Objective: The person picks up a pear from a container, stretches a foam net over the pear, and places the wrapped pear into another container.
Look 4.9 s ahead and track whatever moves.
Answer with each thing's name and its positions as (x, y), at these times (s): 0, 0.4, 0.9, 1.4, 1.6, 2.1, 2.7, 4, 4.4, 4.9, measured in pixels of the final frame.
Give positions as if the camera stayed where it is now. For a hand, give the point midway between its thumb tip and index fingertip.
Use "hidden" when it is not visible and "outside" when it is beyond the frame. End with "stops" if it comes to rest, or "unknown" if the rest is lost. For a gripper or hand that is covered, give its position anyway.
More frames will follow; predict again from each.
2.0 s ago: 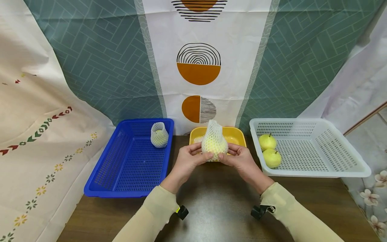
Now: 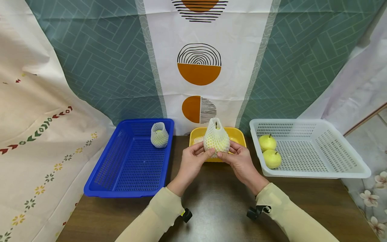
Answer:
pear wrapped in white foam net: (216, 139) (212, 138) (214, 138) (215, 137) (213, 137) (210, 139) (204, 139) (154, 125) (146, 124) (139, 122)
left hand: (210, 145) (206, 143) (206, 142) (205, 140) (206, 140) (209, 143) (206, 144) (155, 128) (146, 128) (137, 125)
right hand: (218, 146) (219, 144) (217, 144) (219, 142) (219, 141) (216, 143) (210, 144) (168, 161) (163, 164) (162, 164)

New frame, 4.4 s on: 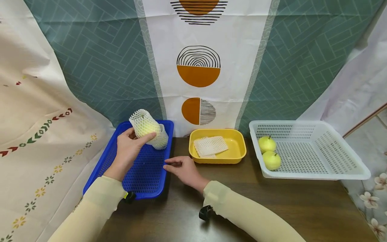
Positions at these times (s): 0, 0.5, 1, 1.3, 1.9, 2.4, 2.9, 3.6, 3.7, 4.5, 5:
pear wrapped in white foam net: (145, 126) (139, 123) (134, 128) (135, 132) (139, 135) (142, 136) (142, 137) stops
left hand: (145, 130) (137, 127) (132, 130) (133, 134) (137, 138) (138, 138) (140, 140) (136, 137) (135, 135) (158, 115) (187, 134)
right hand: (162, 165) (162, 165) (162, 165) (162, 166) (162, 166) (162, 165) (163, 166) (162, 165) (162, 165) (185, 147) (203, 146)

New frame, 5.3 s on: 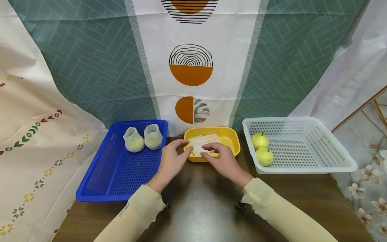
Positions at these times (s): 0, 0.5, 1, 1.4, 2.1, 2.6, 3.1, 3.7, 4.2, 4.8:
yellow-green pear: (260, 141) (260, 141) (260, 141) (260, 141) (260, 141) (260, 141) (259, 141) (258, 140) (259, 139) (259, 128)
left hand: (189, 145) (194, 156) (205, 153) (226, 148) (251, 156) (254, 157) stops
right hand: (200, 151) (204, 157) (219, 144) (251, 128) (264, 127) (260, 129) (254, 135) (254, 141) (255, 140) (256, 128)

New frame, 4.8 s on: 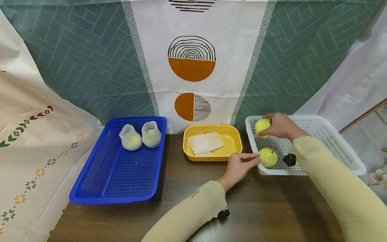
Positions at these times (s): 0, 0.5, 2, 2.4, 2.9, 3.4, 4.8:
yellow-green pear: (264, 128) (254, 125) (213, 156) (212, 164) (214, 172) stops
left hand: (258, 158) (258, 159) (211, 157) (209, 166) (212, 174) stops
right hand: (260, 127) (253, 124) (210, 157) (209, 166) (210, 175) stops

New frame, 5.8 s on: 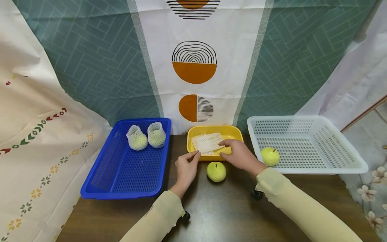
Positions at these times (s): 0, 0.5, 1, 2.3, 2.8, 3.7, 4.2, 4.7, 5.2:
white foam net sleeve: (209, 142) (209, 142) (208, 142) (209, 138) (211, 134) (208, 130) (200, 135) (211, 139) (217, 148)
left hand: (197, 152) (194, 152) (193, 152) (193, 152) (193, 152) (197, 146) (199, 138) (204, 139) (206, 139)
right hand: (217, 150) (214, 146) (216, 146) (216, 141) (218, 139) (213, 136) (200, 149) (208, 142) (211, 142)

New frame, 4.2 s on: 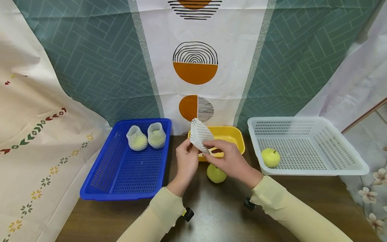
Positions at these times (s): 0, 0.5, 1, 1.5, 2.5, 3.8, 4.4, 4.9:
white foam net sleeve: (201, 136) (212, 140) (218, 149) (216, 150) (214, 156) (216, 161) (217, 164) (217, 165)
left hand: (199, 139) (205, 140) (207, 140) (206, 144) (206, 146) (209, 159) (208, 163) (206, 165)
right hand: (201, 150) (209, 143) (212, 143) (210, 142) (214, 147) (221, 161) (223, 164) (225, 165)

